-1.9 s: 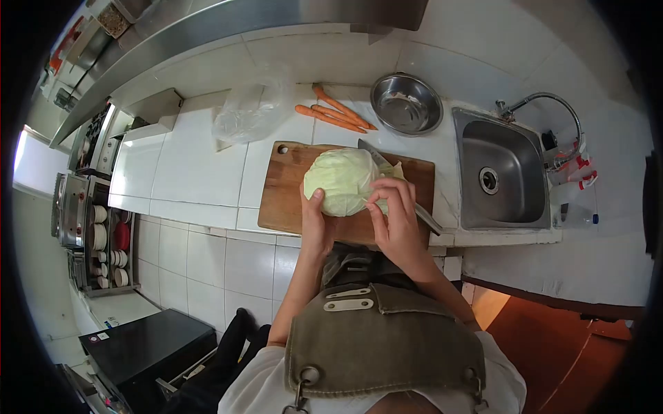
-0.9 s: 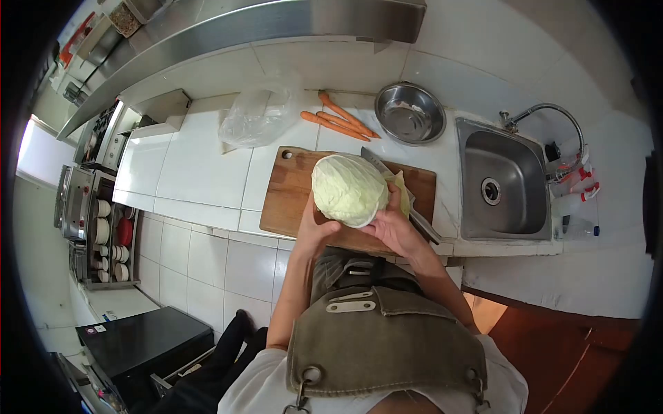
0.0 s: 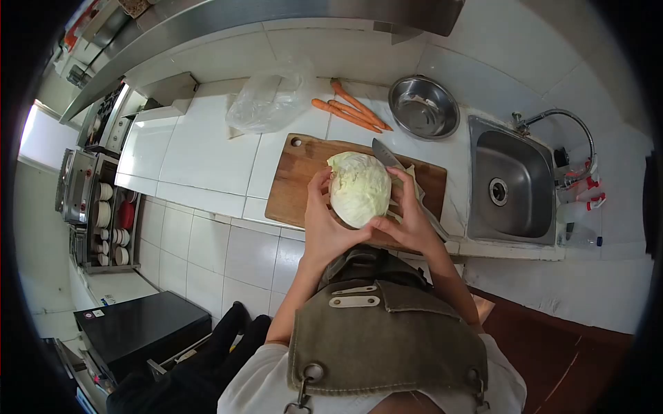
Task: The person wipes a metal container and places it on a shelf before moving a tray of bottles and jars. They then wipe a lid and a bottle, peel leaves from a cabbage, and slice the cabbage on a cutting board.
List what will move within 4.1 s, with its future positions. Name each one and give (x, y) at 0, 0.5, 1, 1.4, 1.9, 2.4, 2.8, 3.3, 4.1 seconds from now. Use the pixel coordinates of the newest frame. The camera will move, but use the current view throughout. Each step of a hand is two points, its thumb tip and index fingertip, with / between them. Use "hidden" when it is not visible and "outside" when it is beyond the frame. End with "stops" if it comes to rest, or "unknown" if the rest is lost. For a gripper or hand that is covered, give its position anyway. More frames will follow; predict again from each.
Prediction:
cabbage head: (358, 188) (355, 188) (353, 191) (352, 201) (347, 199) (350, 195) (354, 190) (315, 205) (285, 207)
left hand: (376, 222)/(327, 170) (372, 221)/(316, 175) (368, 221)/(313, 178) (336, 206)/(324, 180) (326, 197)/(322, 181) (327, 192)/(326, 178) (341, 195)/(334, 174) (272, 203)/(306, 177) (248, 208)/(278, 182)
right hand: (369, 222)/(390, 168) (375, 211)/(387, 170) (393, 182)/(396, 178) (381, 174)/(365, 169) (374, 190)/(374, 179) (379, 186)/(371, 173) (393, 174)/(383, 159) (375, 185)/(379, 147) (408, 159)/(413, 142)

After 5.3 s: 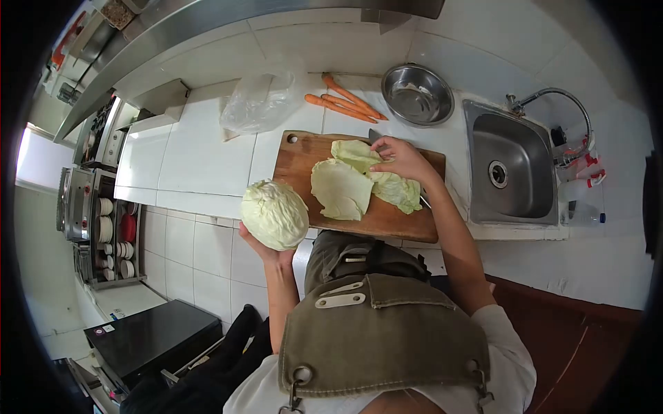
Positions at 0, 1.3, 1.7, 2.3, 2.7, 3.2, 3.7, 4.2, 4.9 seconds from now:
cabbage head: (275, 214) (277, 218) (288, 217) (314, 200) (343, 202) (349, 204) (333, 195) (349, 207) (338, 207)
green cabbage leaf: (355, 155) (346, 194) (358, 187) (368, 189) (350, 172) stops
left hand: (236, 223)/(261, 192) (239, 225)/(262, 196) (249, 221)/(275, 193) (285, 202)/(296, 181) (339, 228)/(315, 180) (364, 243)/(324, 188) (348, 221)/(311, 178) (341, 202)/(328, 185) (305, 173)/(339, 176)
right hand: (373, 165)/(374, 151) (371, 183)/(366, 170) (375, 162)/(380, 157) (384, 181)/(386, 153) (356, 240)/(361, 172) (372, 210)/(367, 180) (372, 176)/(372, 171) (367, 185)/(367, 170) (381, 210)/(364, 183)

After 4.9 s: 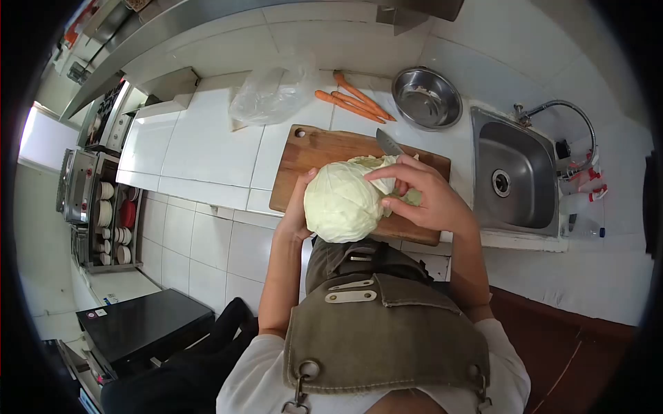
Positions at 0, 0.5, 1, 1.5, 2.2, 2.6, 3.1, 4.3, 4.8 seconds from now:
cabbage head: (343, 202) (345, 220) (363, 194) (358, 203) (366, 217) (367, 217) (368, 210) (347, 193) (361, 190)
large whitish cabbage leaf: hidden hidden hidden hidden (373, 184) (382, 177) (391, 174) (377, 167) (391, 163)
left hand: (312, 166)/(345, 172) (315, 167)/(356, 186) (341, 202)/(359, 190) (350, 212)/(351, 197) (369, 243)/(355, 190) (364, 250)/(350, 186) (362, 238)/(350, 184) (327, 193)/(344, 184) (344, 194)/(354, 185)
right hand: (386, 206)/(371, 178) (374, 226)/(361, 210) (392, 176)/(390, 170) (372, 202)/(373, 186) (387, 178)/(391, 174) (383, 187)/(390, 179) (399, 167)/(403, 171) (392, 196)/(386, 166) (407, 181)/(401, 166)

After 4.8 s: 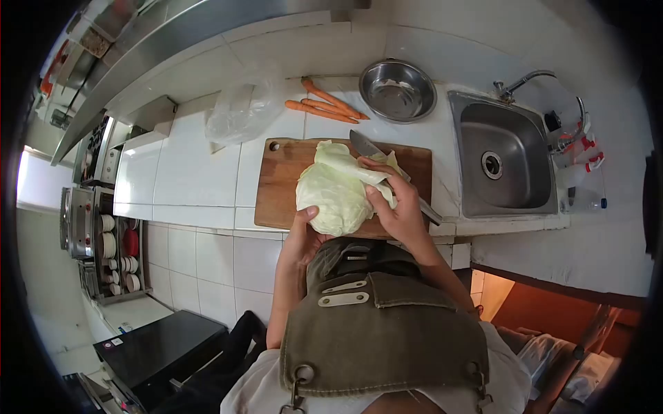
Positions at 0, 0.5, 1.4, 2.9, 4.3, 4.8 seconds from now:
cabbage head: (333, 198) (404, 201) (418, 216) (304, 200) (332, 191) (293, 207)
large whitish cabbage leaf: (354, 168) (422, 168) (439, 181) (358, 214) (367, 207) (353, 226)
left hand: (313, 206)/(327, 193) (376, 216)/(370, 187) (381, 202)/(377, 182) (336, 208)/(293, 160) (321, 186)/(316, 143) (267, 175)/(295, 166)
right hand: (374, 184)/(366, 169) (427, 188)/(424, 185) (443, 191)/(448, 185) (342, 157)/(335, 147) (368, 202)/(354, 171) (366, 229)/(346, 196)

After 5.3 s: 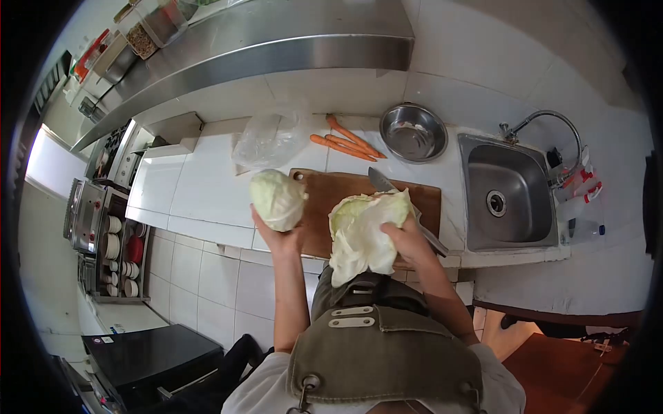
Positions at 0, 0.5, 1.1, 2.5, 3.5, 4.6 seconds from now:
cabbage head: (278, 200) (296, 188) (305, 172) stops
large whitish cabbage leaf: (368, 236) (410, 210) (360, 236) (355, 247) (371, 224) (371, 238)
left hand: (253, 203)/(268, 187) (285, 180)/(278, 179) (289, 175)/(266, 167) (343, 215)/(341, 201) (343, 214)/(351, 190) (340, 220)/(350, 191)
right hand: (378, 226)/(378, 202) (427, 190)/(426, 178) (376, 221)/(381, 213) (368, 222)/(370, 213) (375, 202)/(378, 190) (384, 214)/(380, 206)

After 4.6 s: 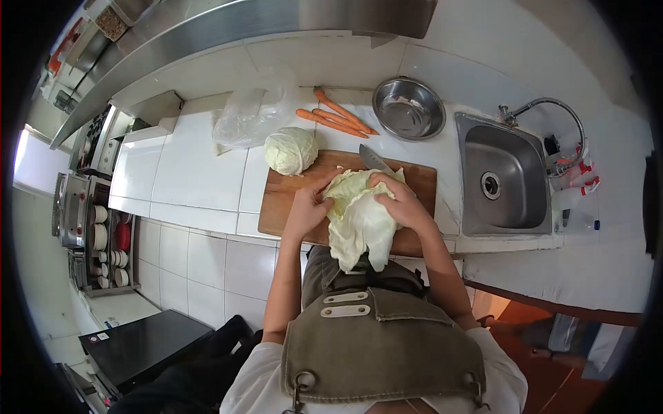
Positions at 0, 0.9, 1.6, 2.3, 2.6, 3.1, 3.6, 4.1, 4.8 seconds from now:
green cabbage leaf: (341, 188) (340, 206) (336, 197) (334, 194) (337, 197) (279, 216) (289, 212) (282, 205) (235, 200)
large whitish cabbage leaf: (364, 224) (359, 209) (366, 212) (359, 214) (368, 214) (425, 195) (404, 202) (349, 216) (284, 207)
left hand: (329, 204)/(340, 171) (339, 184)/(335, 169) (328, 200)/(327, 180) (326, 192)/(320, 177) (324, 191)/(322, 175) (255, 186)/(262, 180) (280, 182)/(272, 170) (333, 205)/(323, 176) (251, 194)/(242, 181)
right hand: (377, 198)/(373, 188) (377, 206)/(369, 198) (382, 191)/(385, 179) (376, 192)/(375, 183) (390, 192)/(390, 184) (462, 189)/(463, 180) (432, 202)/(435, 192) (387, 213)/(384, 206) (397, 198)/(405, 190)

